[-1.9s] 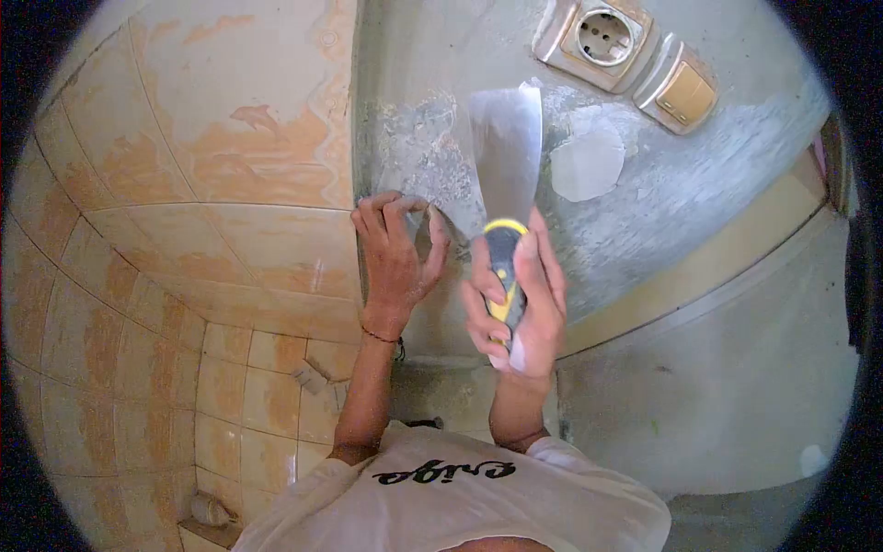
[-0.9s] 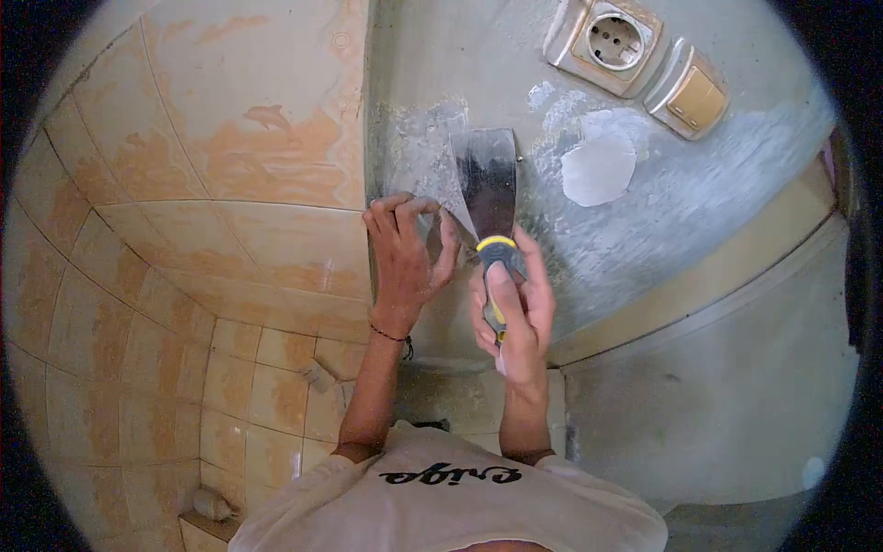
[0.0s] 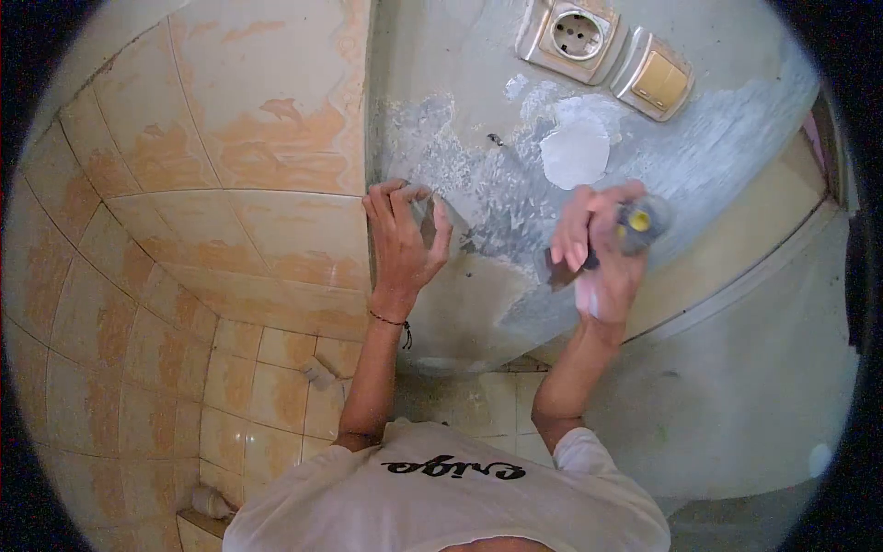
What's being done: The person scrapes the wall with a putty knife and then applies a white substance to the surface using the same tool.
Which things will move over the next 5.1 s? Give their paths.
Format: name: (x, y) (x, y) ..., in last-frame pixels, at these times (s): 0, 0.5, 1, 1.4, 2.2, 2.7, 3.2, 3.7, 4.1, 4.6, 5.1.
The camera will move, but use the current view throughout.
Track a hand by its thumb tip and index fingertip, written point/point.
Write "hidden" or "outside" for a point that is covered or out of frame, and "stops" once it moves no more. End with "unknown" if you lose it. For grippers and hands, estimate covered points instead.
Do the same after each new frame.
putty knife with gray and yellow handle: (596, 246) (542, 169) (549, 103) (529, 92) (580, 129) (550, 121) (495, 105) (516, 111) (525, 123) (512, 115) (498, 112)
left hand: (434, 207)/(422, 192) (437, 182)/(428, 162) (436, 189)/(433, 170) (434, 190)/(434, 173) (441, 191)/(433, 170) (433, 194)/(432, 177) stops
right hand: (620, 211)/(588, 227) (655, 87)/(612, 134) (730, 178)/(659, 217) (536, 132)/(612, 157) (676, 200)/(683, 230) (696, 235)/(635, 225) (677, 214)/(616, 223) (654, 175)/(597, 198) (662, 204)/(604, 218) (644, 174)/(586, 195) (641, 177)/(575, 201)

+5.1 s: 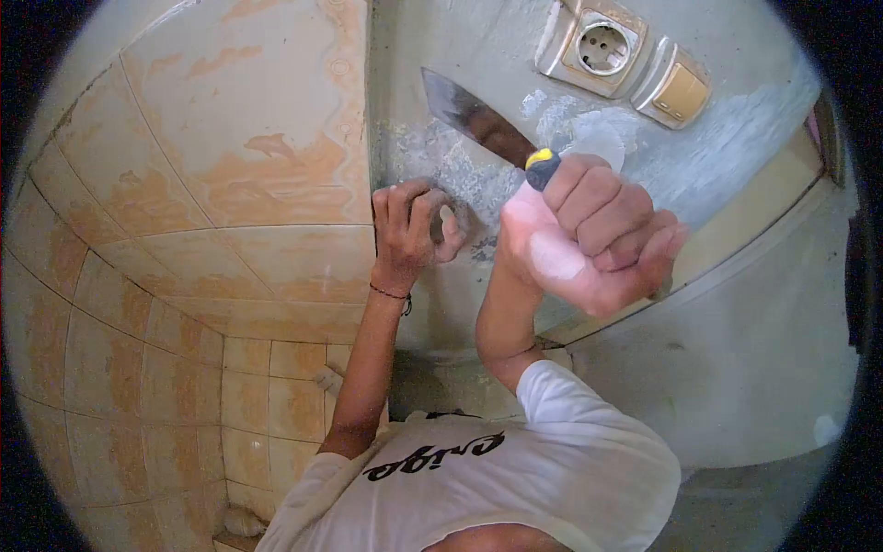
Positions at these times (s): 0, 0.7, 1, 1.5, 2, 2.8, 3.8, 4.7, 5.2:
putty knife with gray and yellow handle: (537, 160) (579, 181) (615, 204) (627, 201) (591, 185) (612, 214) (555, 174) (545, 174) (515, 162)
right hand: (686, 249)/(616, 262) (714, 278)/(646, 288) (731, 319)/(673, 319) (733, 306)/(685, 301) (704, 278)/(655, 276) (717, 295)/(663, 300) (692, 283)/(625, 281) (675, 257)/(604, 273) (667, 241)/(600, 258)

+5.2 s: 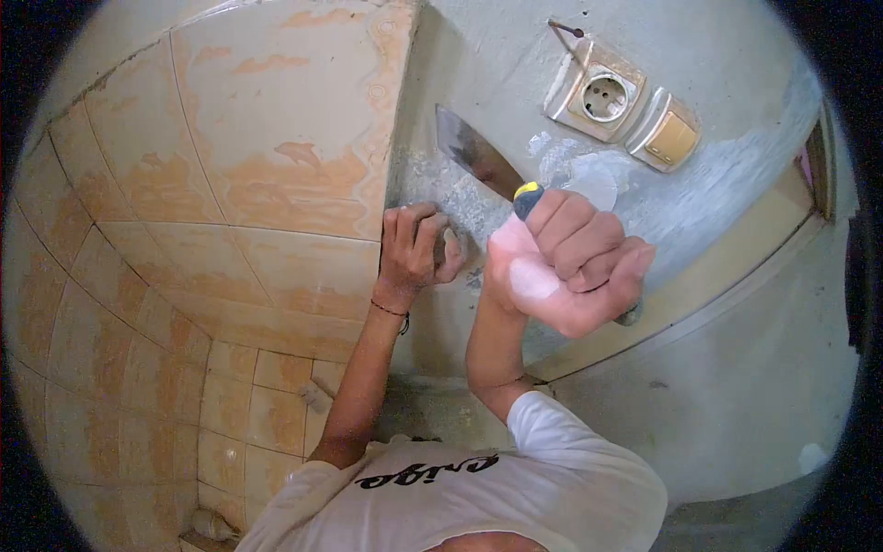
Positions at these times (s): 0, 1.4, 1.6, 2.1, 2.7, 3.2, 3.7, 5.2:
putty knife with gray and yellow handle: (524, 192) (564, 216) (569, 224) (537, 208) (570, 220) (563, 218) (553, 210) (525, 197)
right hand: (647, 262)/(590, 278) (674, 308)/(615, 314) (682, 308)/(622, 314) (647, 284)/(602, 296) (674, 294)/(616, 308) (669, 286)/(611, 301) (668, 290)/(607, 297) (641, 263)/(596, 277)

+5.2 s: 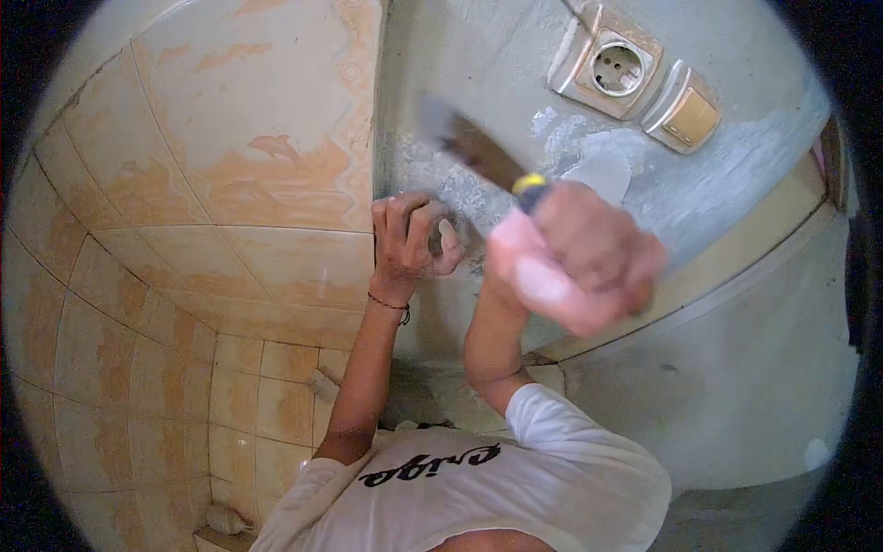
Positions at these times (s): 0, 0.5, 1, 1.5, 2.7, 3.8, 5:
putty knife with gray and yellow handle: (526, 185) (527, 195) (557, 206) (562, 205) (573, 232) (608, 229) (573, 208)
right hand: (661, 266)/(609, 280) (670, 297)/(598, 303) (694, 327)/(626, 325) (683, 290)/(607, 291) (692, 309)/(630, 323) (719, 291)/(669, 314) (697, 317)/(617, 319)

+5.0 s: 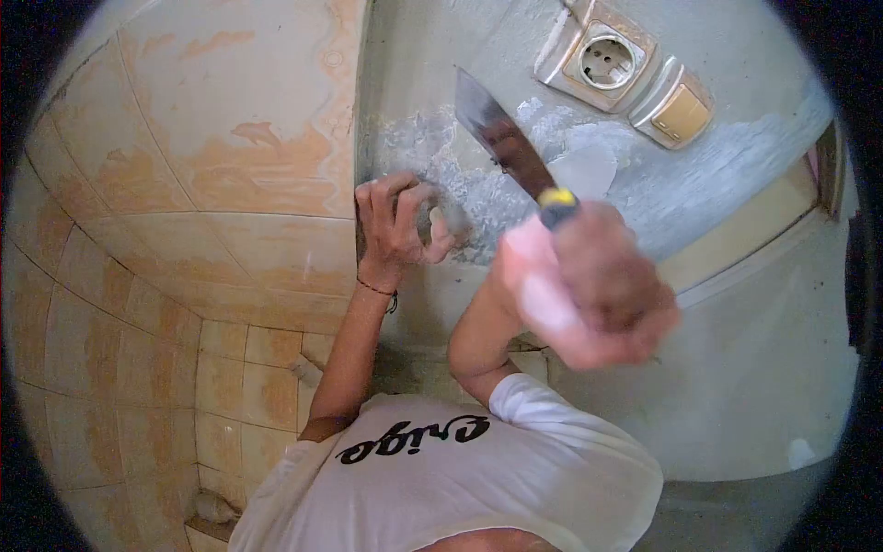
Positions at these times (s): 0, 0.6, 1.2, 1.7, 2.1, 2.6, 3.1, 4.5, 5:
putty knife with gray and yellow handle: (553, 199) (536, 185) (509, 168) (561, 204) (525, 176) (527, 172) (547, 182) (591, 224) (547, 198)
left hand: (431, 218)/(429, 191) (442, 220)/(428, 191) (443, 212)/(431, 189) (440, 218)/(427, 191) (449, 216)/(427, 189) (439, 216)/(428, 189) (438, 217)/(426, 190) (444, 217)/(427, 189) (457, 228)/(424, 193)
right hand: (676, 312)/(596, 310) (663, 295)/(588, 294) (645, 250)/(585, 258) (689, 331)/(618, 327) (672, 319)/(609, 310) (688, 319)/(624, 313) (678, 283)/(605, 285) (680, 342)/(630, 321) (655, 320)/(598, 308)

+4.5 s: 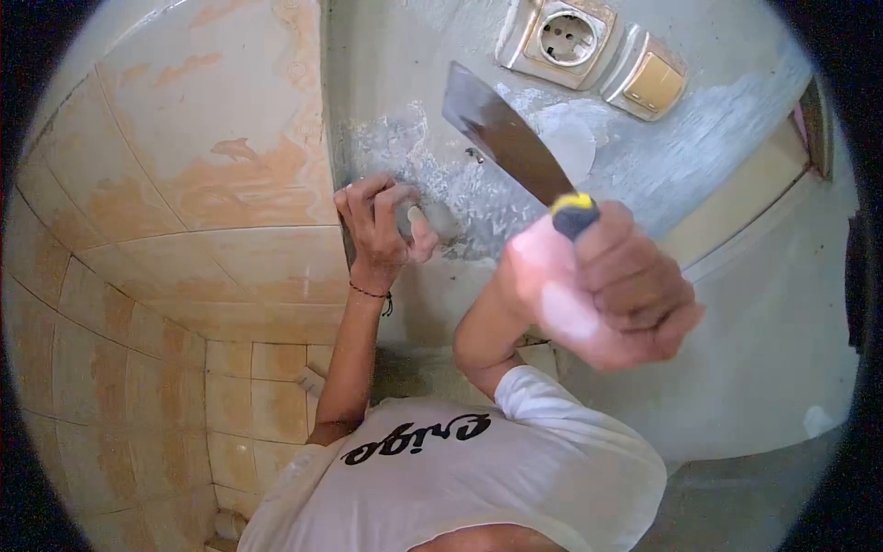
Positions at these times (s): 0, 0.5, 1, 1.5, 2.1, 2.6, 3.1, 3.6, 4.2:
putty knife with gray and yellow handle: (570, 203) (518, 180) (541, 180) (528, 168) (555, 187) (546, 171) (487, 154) (492, 171) (495, 159)
left hand: (426, 214)/(405, 187) (440, 223)/(403, 191) (441, 222)/(404, 190) (421, 213)/(406, 191) (423, 216)/(407, 193) (425, 215)/(403, 192) (416, 216)/(406, 191) (425, 237)/(396, 211) (418, 240)/(398, 220)
right hand: (676, 316)/(621, 300) (645, 295)/(584, 288) (666, 301)/(598, 293) (654, 279)/(596, 287) (642, 282)/(595, 279) (661, 290)/(616, 301) (628, 213)/(565, 239) (606, 220)/(563, 245) (630, 211)/(572, 239)

